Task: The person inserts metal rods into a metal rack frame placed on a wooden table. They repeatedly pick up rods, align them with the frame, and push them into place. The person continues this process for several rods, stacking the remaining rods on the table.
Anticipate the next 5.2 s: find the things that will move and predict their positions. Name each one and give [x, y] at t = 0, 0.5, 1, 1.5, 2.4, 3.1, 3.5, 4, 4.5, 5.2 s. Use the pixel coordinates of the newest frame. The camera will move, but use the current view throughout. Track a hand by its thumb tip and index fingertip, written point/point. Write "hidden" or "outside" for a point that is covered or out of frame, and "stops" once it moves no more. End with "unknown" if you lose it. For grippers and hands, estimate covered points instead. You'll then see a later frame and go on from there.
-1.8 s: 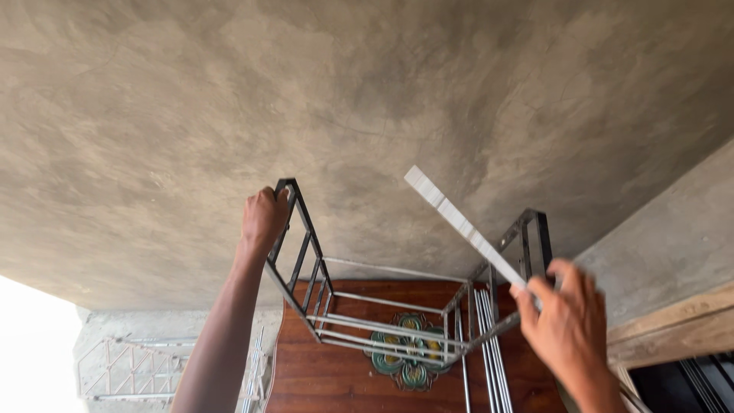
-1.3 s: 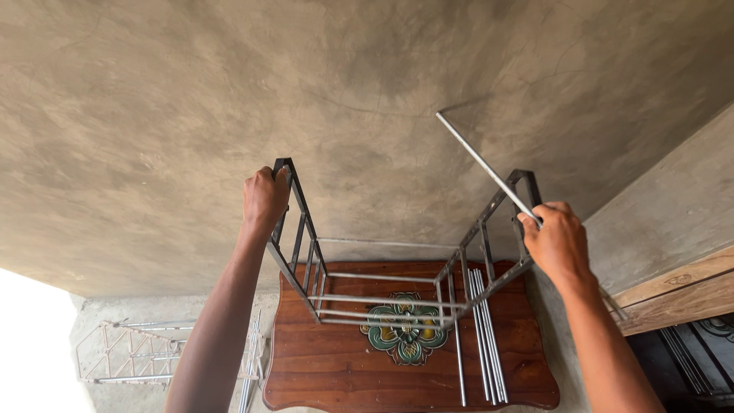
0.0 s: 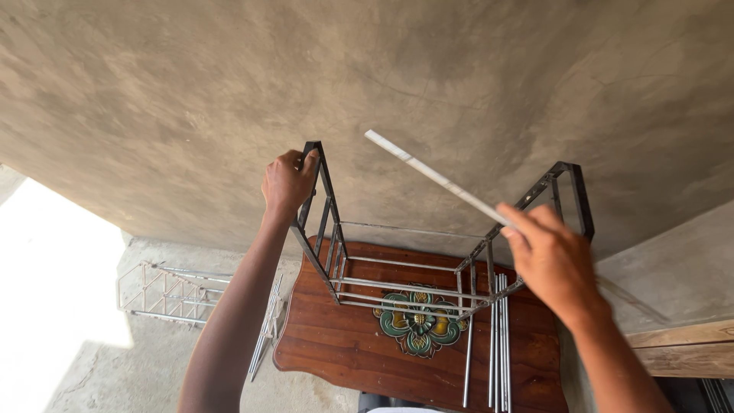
silver metal rod: [516, 227] [457, 265] [440, 278] [441, 277] [427, 258] [422, 259] [417, 260] [404, 264] [399, 259] [399, 255]
black metal rack frame: [407, 279] [405, 266] [397, 263] [397, 263] [411, 260] [409, 258] [406, 255] [406, 255] [412, 256] [405, 259]
left hand: [315, 152]/[304, 161] [268, 196]/[280, 189] [306, 235]/[293, 220] [300, 238]/[294, 222] [298, 240]/[292, 224] [299, 237]/[293, 223] [296, 242]/[281, 225] [465, 283]/[466, 252] [501, 271]/[503, 263] [495, 265]/[512, 260]
right hand: [507, 234]/[504, 214] [452, 269]/[443, 247] [441, 280]/[432, 261] [440, 278]/[431, 262] [431, 254]/[428, 241] [431, 256]/[427, 244] [429, 256]/[430, 241] [616, 287]/[610, 278] [561, 241]/[542, 224] [550, 245]/[539, 223]

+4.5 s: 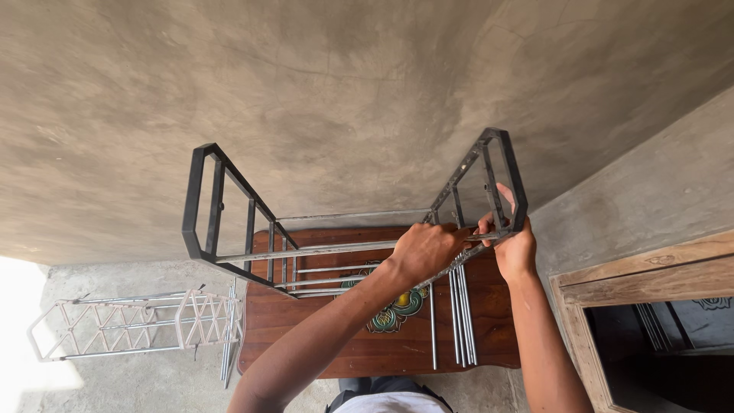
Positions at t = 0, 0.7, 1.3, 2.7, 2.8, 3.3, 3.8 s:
silver metal rod: [358, 247] [357, 242] [357, 248] [317, 256] [317, 256] hidden hidden
bunch of silver metal rods: [461, 303] [461, 303] [461, 303] [461, 303] [461, 303] [461, 303] [472, 291]
black metal rack frame: [358, 262] [357, 256] [357, 259] [335, 256] stops
left hand: [461, 247]/[462, 237] [454, 243]/[471, 233] [449, 246]/[467, 236] [423, 358]/[424, 347] [431, 352]/[432, 336] [436, 337]/[434, 325] [447, 322]/[442, 310]
right hand: [518, 203]/[496, 185] [507, 210]/[493, 184] [504, 211]/[493, 186] [485, 352]/[486, 346] [493, 353]/[495, 345] [478, 338]/[493, 329] [461, 328]/[476, 317]

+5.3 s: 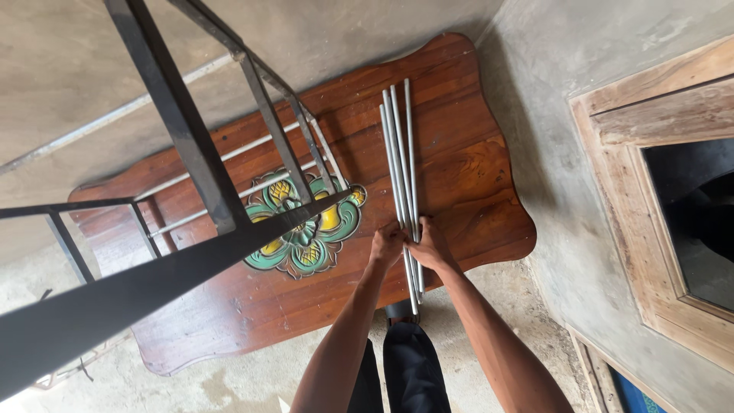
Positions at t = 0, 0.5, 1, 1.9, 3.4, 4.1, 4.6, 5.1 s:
bunch of silver metal rods: [404, 195] [415, 202] [416, 192] [440, 205] [447, 221] [447, 228] [436, 211] [403, 215]
left hand: [404, 229]/[405, 232] [411, 236]/[414, 237] [446, 200]/[432, 192] [463, 227]/[455, 208] [482, 243]/[462, 234] [479, 253]/[480, 232] [476, 230]/[451, 230] [449, 163]/[437, 177]
right hand: [404, 240]/[417, 225] [411, 238]/[419, 231] [415, 255]/[414, 245] [405, 208]/[410, 204] [420, 214]/[427, 211] [412, 221]/[421, 217] [408, 225]/[417, 222] [385, 279]/[405, 274]

